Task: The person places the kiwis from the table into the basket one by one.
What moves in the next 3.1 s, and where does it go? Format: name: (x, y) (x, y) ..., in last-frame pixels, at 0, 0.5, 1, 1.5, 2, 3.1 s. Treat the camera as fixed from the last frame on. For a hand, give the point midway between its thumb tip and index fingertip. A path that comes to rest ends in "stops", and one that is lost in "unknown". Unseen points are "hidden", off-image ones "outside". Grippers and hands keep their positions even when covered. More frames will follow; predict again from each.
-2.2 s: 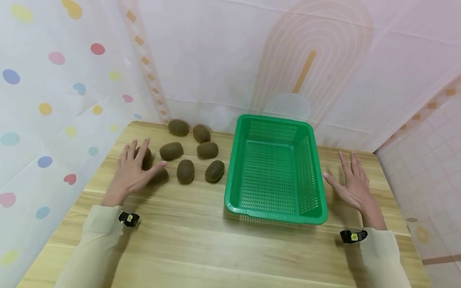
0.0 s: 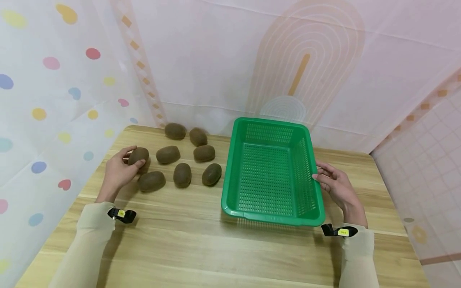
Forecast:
brown kiwi: (139, 158) (144, 154) (152, 150) (162, 150) (172, 147) (192, 147)
left hand: (132, 151) (137, 149) (145, 147) (155, 147) (164, 144) (184, 144)

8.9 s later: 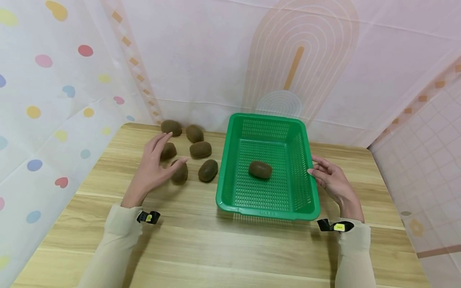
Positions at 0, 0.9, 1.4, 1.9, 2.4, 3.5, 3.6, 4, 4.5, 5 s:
brown kiwi: (147, 177) (147, 177) (148, 178) (149, 178) (150, 176) (159, 165) (161, 165) (168, 161) (176, 157) (185, 154)
left hand: (169, 147) (149, 163) (143, 174) (144, 174) (145, 173) (154, 163) (156, 162) (163, 158) (171, 155) (179, 151)

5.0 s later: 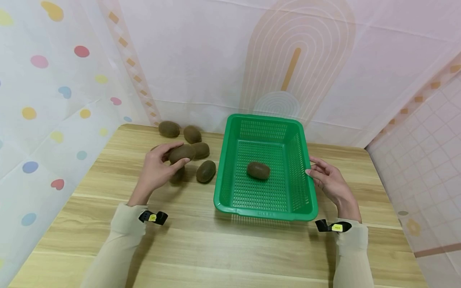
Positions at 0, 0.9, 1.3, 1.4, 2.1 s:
brown kiwi: (182, 154) (197, 148) (203, 147) (204, 147) (217, 144)
left hand: (177, 152) (191, 145) (196, 145) (198, 144) (212, 141)

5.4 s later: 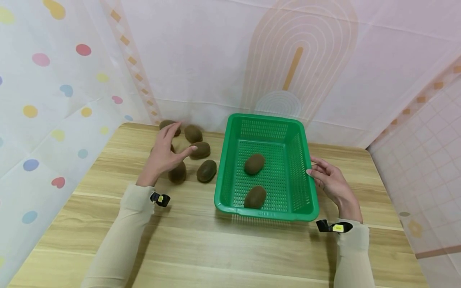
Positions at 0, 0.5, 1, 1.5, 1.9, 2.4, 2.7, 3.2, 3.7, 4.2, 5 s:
brown kiwi: (163, 151) (163, 151) (163, 151) (163, 151) (163, 152) (166, 152) (166, 150) (167, 147) (174, 144) (182, 142) (194, 139)
left hand: (179, 135) (167, 138) (159, 141) (157, 148) (158, 148) (160, 148) (160, 147) (163, 144) (169, 141) (176, 140) (188, 137)

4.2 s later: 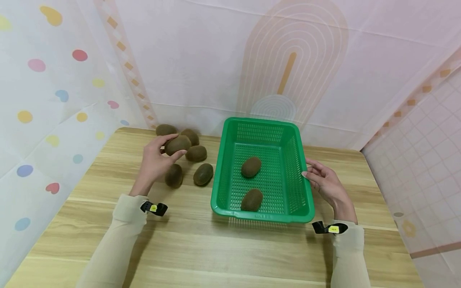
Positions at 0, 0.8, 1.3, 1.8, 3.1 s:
brown kiwi: (178, 145) (190, 142) (199, 141) (208, 141) (227, 145)
left hand: (172, 143) (184, 141) (193, 139) (202, 140) (222, 144)

